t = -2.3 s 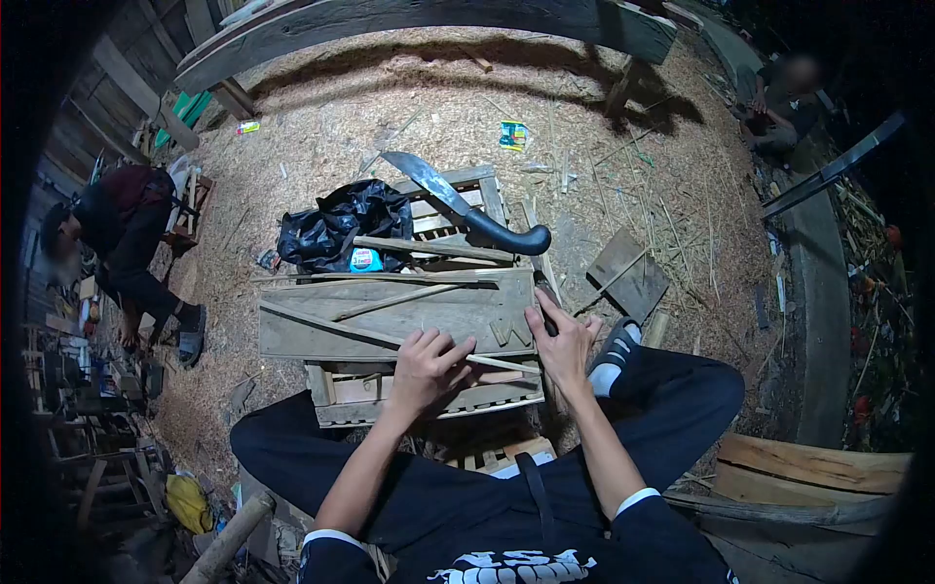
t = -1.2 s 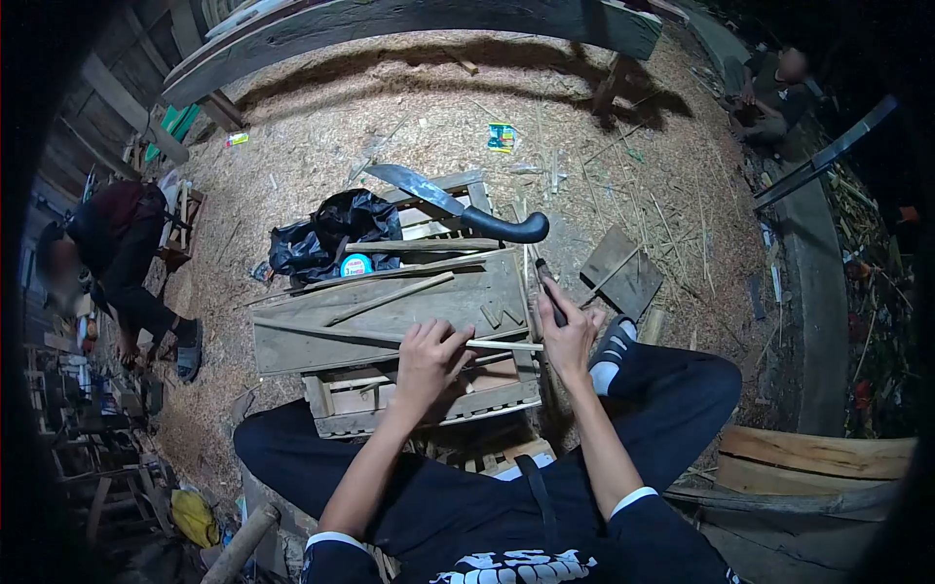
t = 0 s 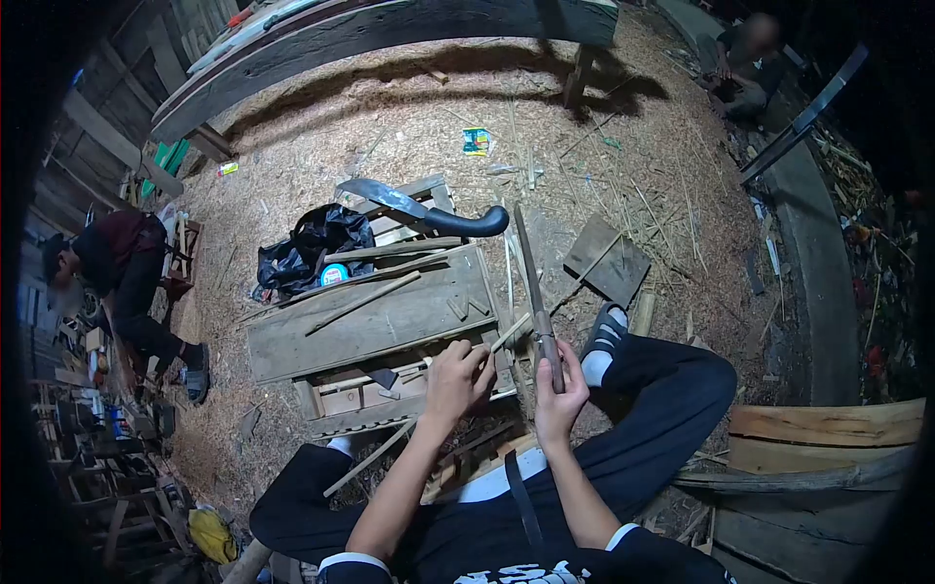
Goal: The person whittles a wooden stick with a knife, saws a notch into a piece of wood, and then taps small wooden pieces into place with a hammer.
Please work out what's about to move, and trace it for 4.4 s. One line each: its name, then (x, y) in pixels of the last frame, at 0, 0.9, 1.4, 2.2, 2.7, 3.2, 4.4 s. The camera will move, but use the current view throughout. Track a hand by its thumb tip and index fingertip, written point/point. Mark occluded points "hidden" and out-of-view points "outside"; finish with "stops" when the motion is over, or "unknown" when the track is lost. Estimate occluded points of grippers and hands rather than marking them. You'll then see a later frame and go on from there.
long thin bamboo stick: (413, 422) hidden hidden hidden hidden hidden (344, 482)
narrow saw knife with wooden handle: (536, 299) (537, 313) (538, 323) (532, 330) stops
left hand: (489, 355)/(485, 346) (508, 350)/(521, 320) stops
right hand: (544, 356)/(559, 336) (538, 376)/(551, 358) (536, 382)/(555, 364) (529, 392)/(546, 376) (527, 394)/(542, 380) stops

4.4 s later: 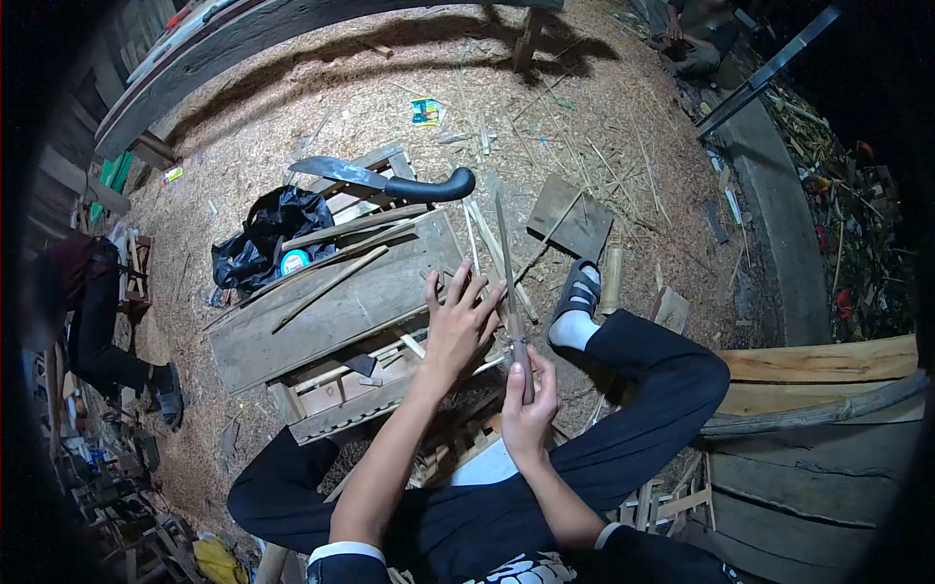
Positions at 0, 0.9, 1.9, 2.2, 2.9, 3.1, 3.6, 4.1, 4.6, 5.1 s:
long thin bamboo stick: (342, 486) (409, 401) (404, 406) (405, 405) stops
left hand: (494, 311)/(503, 279) (501, 284)/(492, 283) stops
right hand: (518, 363)/(528, 347) (523, 369)/(529, 353) (520, 377)/(526, 360) (523, 380)/(531, 363) (517, 362)/(523, 347) (521, 371)/(528, 355) (519, 373)/(528, 358) (522, 350)/(530, 327) (525, 380)/(535, 348) (526, 382)/(534, 349)

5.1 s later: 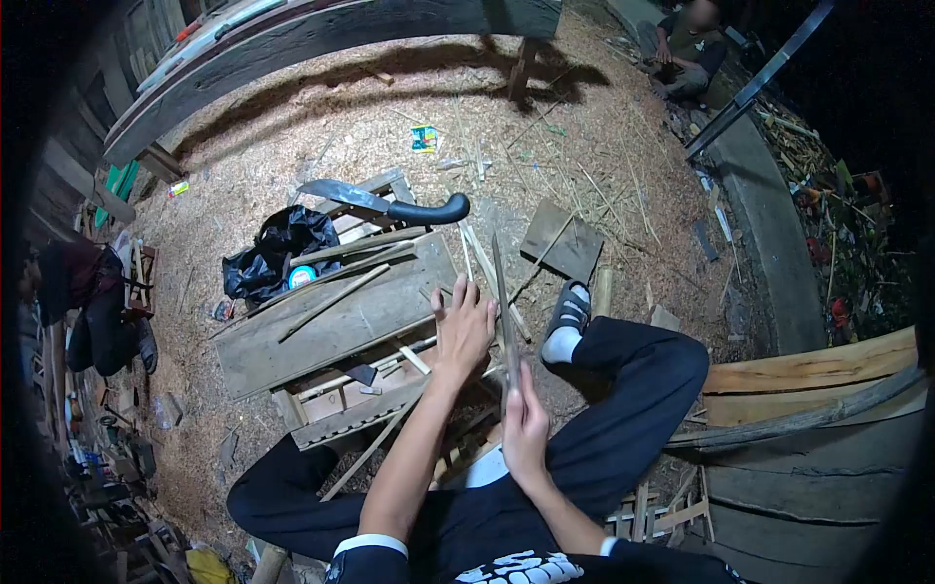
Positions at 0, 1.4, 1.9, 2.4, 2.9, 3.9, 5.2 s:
narrow saw knife with wooden handle: (505, 321) (501, 300) (506, 326) (506, 329) (503, 324) (508, 326) (509, 329)
right hand: (516, 387)/(523, 357) (506, 354)/(511, 331) (518, 389)/(521, 362) (515, 390)/(526, 360) (511, 393)/(521, 364) (519, 384)/(525, 359) (520, 386)/(525, 359)

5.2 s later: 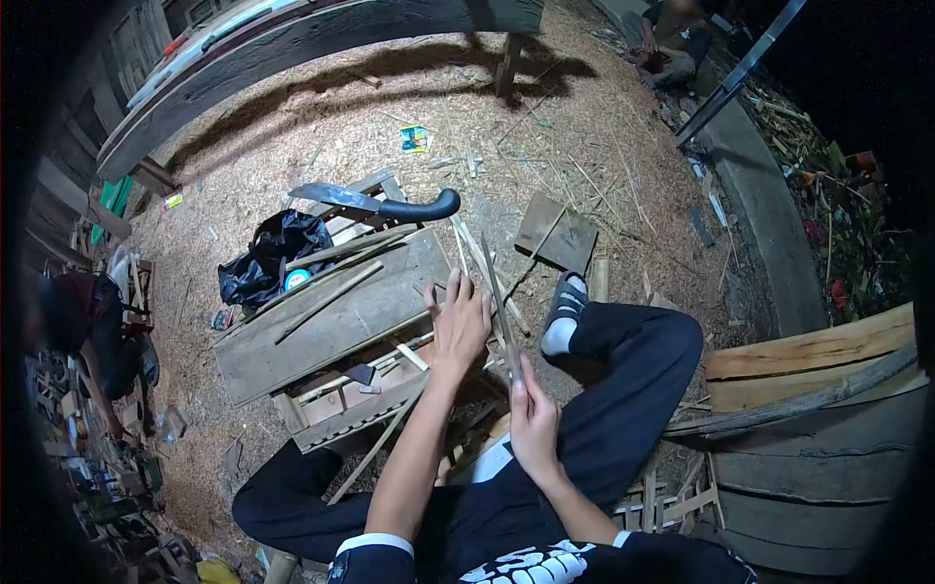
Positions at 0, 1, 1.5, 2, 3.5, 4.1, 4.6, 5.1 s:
long thin bamboo stick: (411, 401) (412, 400) (409, 403) (389, 428) (398, 414) stops
narrow saw knife with wooden handle: (504, 320) (501, 315) (504, 324) (507, 328) (518, 299) (501, 306) (496, 294) (503, 321)
left hand: (487, 290)/(481, 287) (486, 290)/(481, 284) (486, 289)/(476, 286) (483, 311)/(489, 285) (482, 315)/(489, 286) (483, 313)/(487, 291) (487, 305)/(488, 290) (480, 309)/(487, 288)
right hand: (518, 377)/(522, 350) (517, 374)/(519, 352) (513, 388)/(520, 365) (525, 389)/(529, 366) (537, 352)/(543, 325) (519, 365)/(526, 341) (510, 349)/(515, 332) (524, 381)/(529, 356)

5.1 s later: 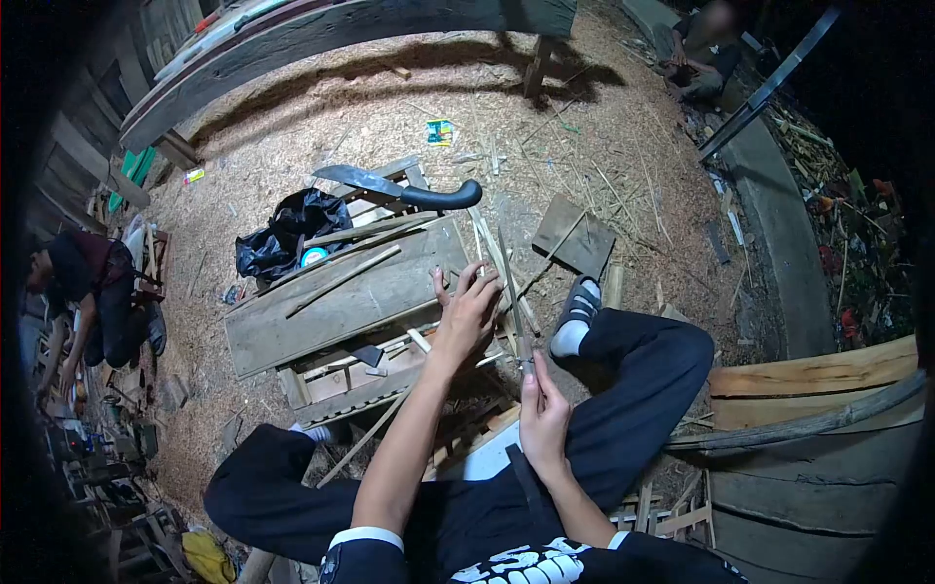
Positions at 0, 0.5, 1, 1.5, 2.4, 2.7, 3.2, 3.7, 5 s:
narrow saw knife with wooden handle: (516, 312) (513, 297) (514, 314) (510, 286) (513, 287) (515, 302) (508, 279) (513, 313) (509, 281)
right hand: (532, 374)/(539, 350) (526, 355)/(535, 332) (526, 371)/(531, 348) (521, 337)/(528, 316) (526, 338)/(531, 319) (531, 355)/(538, 332) (521, 330)/(525, 312) (526, 368)/(535, 342) (519, 321)/(522, 305)

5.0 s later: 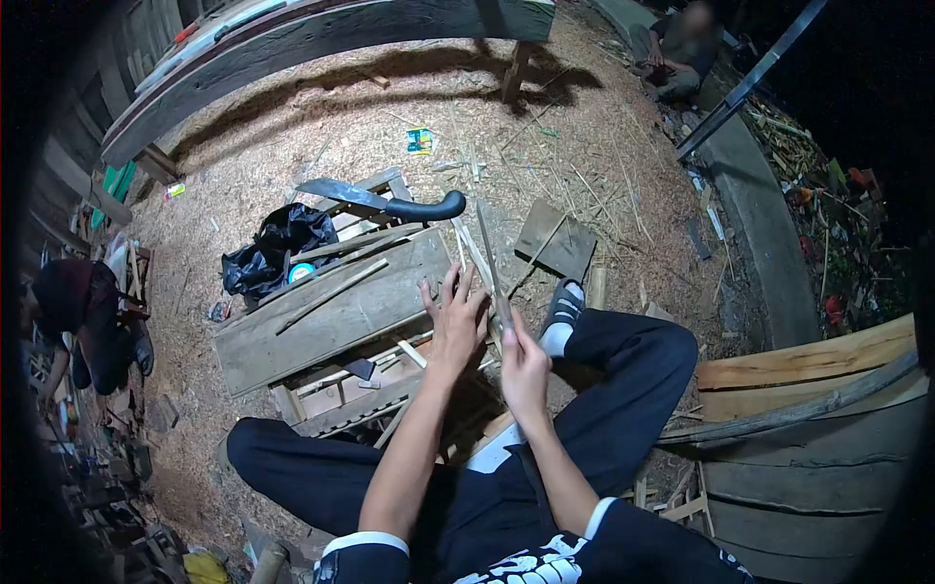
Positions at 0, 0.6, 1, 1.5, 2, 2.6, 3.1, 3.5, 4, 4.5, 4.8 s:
narrow saw knife with wooden handle: (497, 289) (505, 328) (517, 302) (502, 300) (498, 300) (498, 302) (492, 286) (500, 306) (492, 287) stops
right hand: (509, 329)/(510, 312) (519, 379)/(524, 362) (529, 361)/(535, 342) (516, 350)/(521, 327) (511, 349)/(513, 330) (512, 347)/(516, 323) (508, 332)/(511, 311) (517, 357)/(521, 335) (508, 332)/(509, 315) stops

